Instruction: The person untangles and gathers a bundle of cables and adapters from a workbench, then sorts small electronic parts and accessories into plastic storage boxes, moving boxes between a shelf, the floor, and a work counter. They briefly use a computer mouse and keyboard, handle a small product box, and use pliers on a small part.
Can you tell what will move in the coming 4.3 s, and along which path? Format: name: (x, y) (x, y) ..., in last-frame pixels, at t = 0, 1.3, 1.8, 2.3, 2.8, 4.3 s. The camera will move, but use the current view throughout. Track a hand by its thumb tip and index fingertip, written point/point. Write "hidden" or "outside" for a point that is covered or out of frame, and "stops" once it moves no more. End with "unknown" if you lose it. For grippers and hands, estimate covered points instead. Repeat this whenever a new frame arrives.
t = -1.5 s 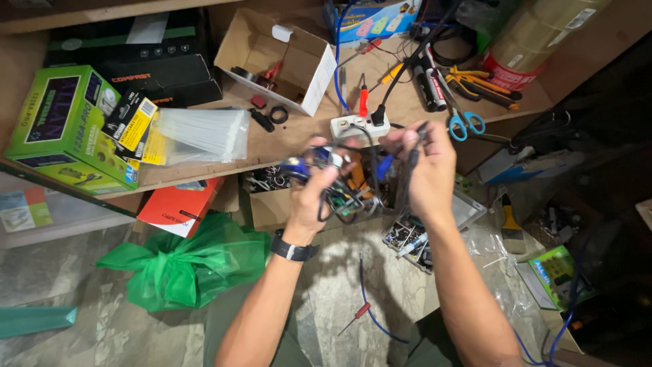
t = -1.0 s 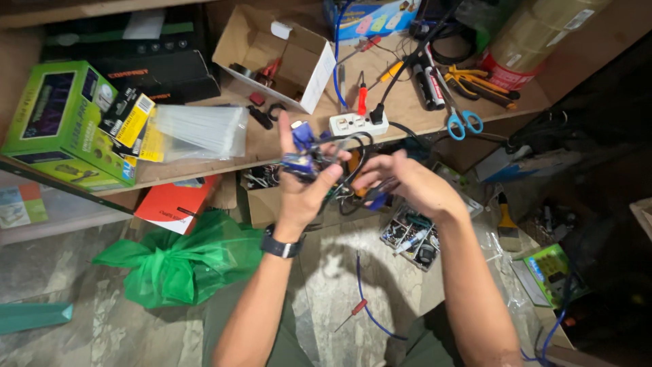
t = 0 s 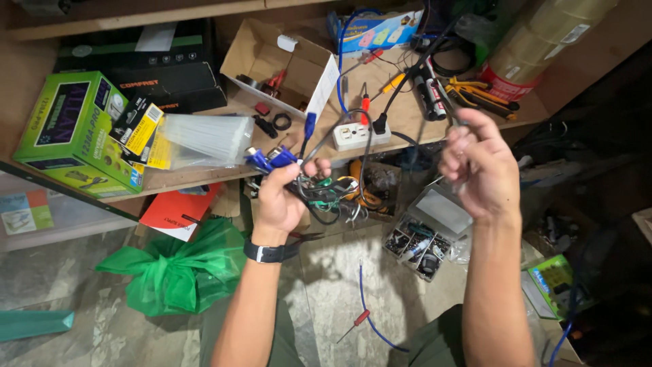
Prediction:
bundle of black cables with blue connectors: (311, 183) (345, 182) (352, 182) (316, 170) (330, 175) (207, 80)
left hand: (293, 167)/(305, 147) (346, 196)/(345, 159) (371, 214)/(366, 164) (335, 171)/(332, 154) (342, 176)/(335, 145) (256, 99)/(245, 76)
right hand: (462, 141)/(463, 114) (414, 193)/(391, 175) (412, 154)/(412, 147) (376, 203)/(362, 179) (366, 159)/(367, 159) (328, 165)/(333, 145)

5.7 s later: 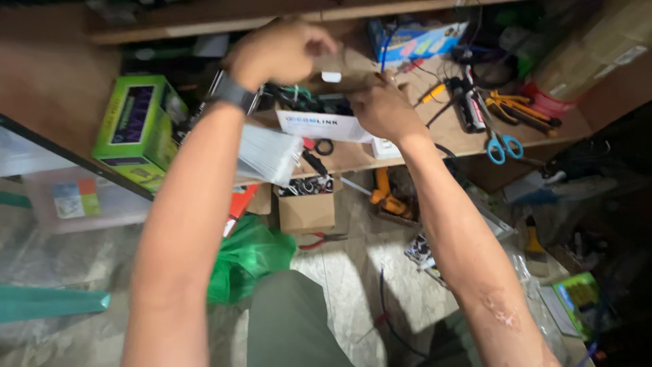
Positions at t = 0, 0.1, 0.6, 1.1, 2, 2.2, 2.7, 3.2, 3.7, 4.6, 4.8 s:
bundle of black cables with blue connectors: (311, 101) (306, 100) (309, 101) (316, 94) (314, 95) (314, 95) (327, 96) (338, 97) (304, 85) stops
white Comlink cardboard box: (326, 112) (323, 113) (323, 112) (324, 112) (327, 109) (327, 109) (337, 116) (342, 117) (338, 114) stops
stiff blue cable: (385, 49) (385, 49) (385, 49) (385, 49) (385, 49) (385, 49) (385, 49) (395, 58) (363, 66) (434, 64) (469, 59)
small black stick-shaped adapter: (315, 163) (315, 163) (315, 163) (315, 163) (335, 143) (341, 102) hidden hidden hidden hidden hidden
left hand: (309, 64)/(330, 52) (269, 74)/(303, 61) (276, 83)/(282, 80) (302, 102)/(298, 99) (310, 139)/(310, 141) (318, 146)/(316, 141) (340, 101)/(336, 80) (338, 104)/(336, 84) (360, 75)/(361, 83) (392, 58)/(390, 71) (383, 53)/(384, 58)
right hand: (353, 101)/(343, 98) (355, 104)/(347, 103) (354, 105)/(350, 101) (345, 114)/(341, 102) (349, 149)/(337, 133) (351, 104)/(345, 83) (394, 98)/(389, 76) (396, 70)/(403, 52) (355, 128)/(360, 104) (470, 90)/(468, 83) (540, 98)/(531, 93)

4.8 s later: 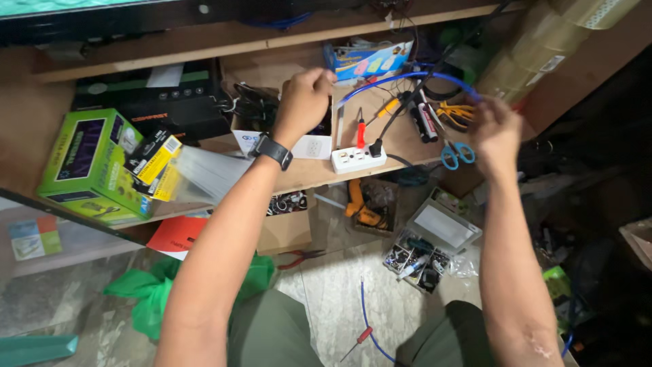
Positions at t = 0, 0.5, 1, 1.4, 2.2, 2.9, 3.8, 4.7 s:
stiff blue cable: (413, 74) (514, 75) (450, 49) (403, 42) (305, 63) stops
yellow-handled screwdriver: (388, 108) (388, 108) (388, 108) (388, 108) (388, 108) (383, 112) (428, 109) (448, 102)
left hand: (331, 74)/(334, 78) (345, 114)/(346, 98) (340, 103)/(345, 92) (342, 103)/(343, 91) (342, 106)/(343, 93) (341, 104)/(344, 97) (366, 115)/(367, 117) (361, 116)/(361, 94)
right hand: (483, 106)/(476, 102) (546, 138)/(539, 131) (470, 85)/(461, 81) (419, 70)/(422, 62) (392, 87)/(385, 79) (386, 89)/(382, 86) (428, 98)/(429, 92) (462, 93)/(456, 90)

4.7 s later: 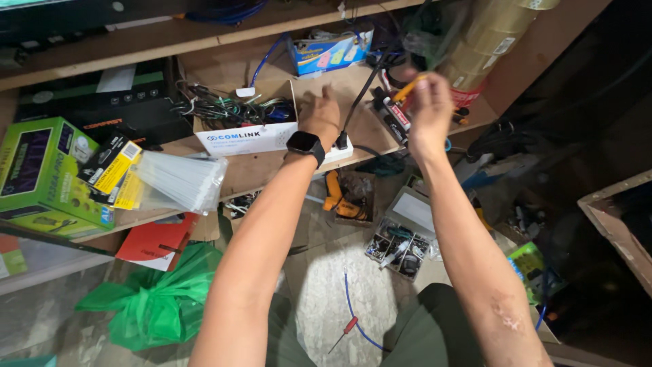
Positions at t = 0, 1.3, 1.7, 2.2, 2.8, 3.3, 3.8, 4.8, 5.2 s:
white Comlink cardboard box: (244, 124) (244, 124) (244, 124) (244, 124) (244, 124) (244, 124) (244, 124) (260, 125) (259, 126)
red-handled screwdriver: hidden (371, 182) (367, 163) (363, 140) (359, 115) (367, 123) stops
yellow-handled screwdriver: (407, 90) hidden hidden hidden (423, 136) stops
thin wire with white connector: (385, 77) (385, 77) (390, 82) (384, 77) (579, 89) (422, 134) hidden hidden hidden
left hand: (328, 109)/(326, 86) (390, 159)/(399, 145) (379, 108)/(369, 105) (380, 113)/(367, 94) (381, 123)/(393, 115) (399, 114)/(415, 133) (318, 116)/(348, 116) (257, 92)/(258, 93) (251, 108)/(246, 107)
right hand: (422, 80)/(416, 77) (429, 113)/(430, 102) (417, 101)/(413, 83) (372, 98)/(369, 77) (539, 69)/(528, 68) (445, 139)/(438, 131) (357, 156)/(355, 165) (273, 83)/(265, 82) (272, 109)/(268, 78)

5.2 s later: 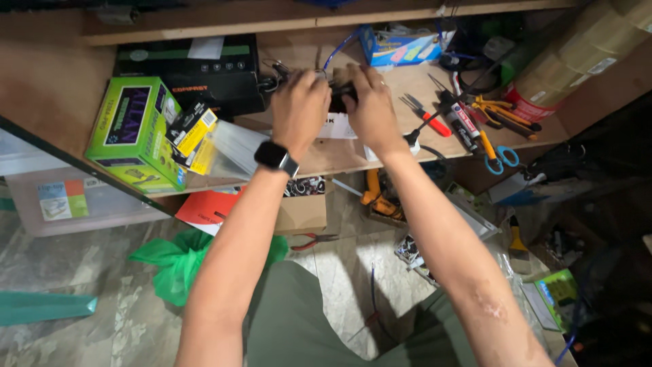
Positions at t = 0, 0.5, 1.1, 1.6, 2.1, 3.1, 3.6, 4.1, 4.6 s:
white Comlink cardboard box: (331, 112) (318, 74) (324, 71) stops
blue-handled scissors: (499, 156) (499, 156) (499, 156) (499, 156) (499, 156) (499, 156) (485, 129) (471, 103) (477, 103)
black marker pens: (461, 124) (461, 124) (461, 124) (461, 124) (461, 124) (461, 124) (461, 124) (464, 118) (466, 111)
yellow-handled pliers: (504, 115) (504, 115) (504, 115) (504, 115) (504, 115) (504, 115) (504, 115) (529, 125) (532, 125)
white syringe with blue label: (431, 259) (431, 259) (431, 259) (431, 259) (444, 243) (481, 201) (483, 121) (464, 108) (496, 120)
left hand: (330, 93)/(324, 92) (315, 84)/(317, 74) (327, 79)/(318, 41) (428, 227)/(419, 219) (442, 263)/(452, 235) (486, 214)/(477, 199) (494, 130)/(474, 120) (454, 124)/(448, 94) (475, 116)/(459, 92)
right hand: (349, 98)/(352, 66) (349, 116)/(343, 93) (376, 130)/(361, 112) (470, 230)/(464, 229) (433, 260)/(444, 264) (484, 217)/(476, 207) (496, 130)/(493, 118) (475, 118)/(504, 87) (495, 122)/(512, 94)

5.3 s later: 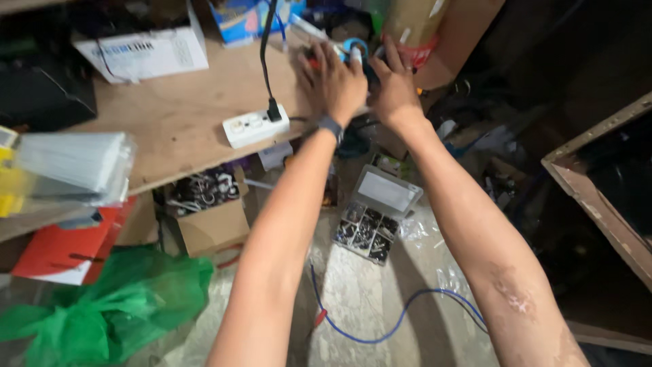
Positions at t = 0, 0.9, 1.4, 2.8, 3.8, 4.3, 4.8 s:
red-handled screwdriver: (314, 64) hidden hidden hidden (319, 84) (319, 84) hidden
clear plastic parts organizer: (371, 224) (371, 224) (372, 238) (345, 229) (302, 191) stops
white syringe with blue label: (356, 59) hidden hidden hidden (359, 96) stops
small cardboard box with orange glue gun: (319, 193) (319, 193) (319, 193) (271, 214) (258, 200) stops
left hand: (358, 45)/(324, 26) (379, 191)/(384, 191) (359, 226)/(360, 210) (301, 231)/(302, 227) (332, 187)/(328, 167) (348, 171)/(335, 142) (342, 166)/(343, 153)
right hand: (372, 92)/(368, 57) (415, 174)/(412, 165) (376, 237)/(382, 224) (361, 264)/(362, 213) (359, 198)/(369, 169) (366, 209)/(369, 179) (367, 204)/(378, 181)

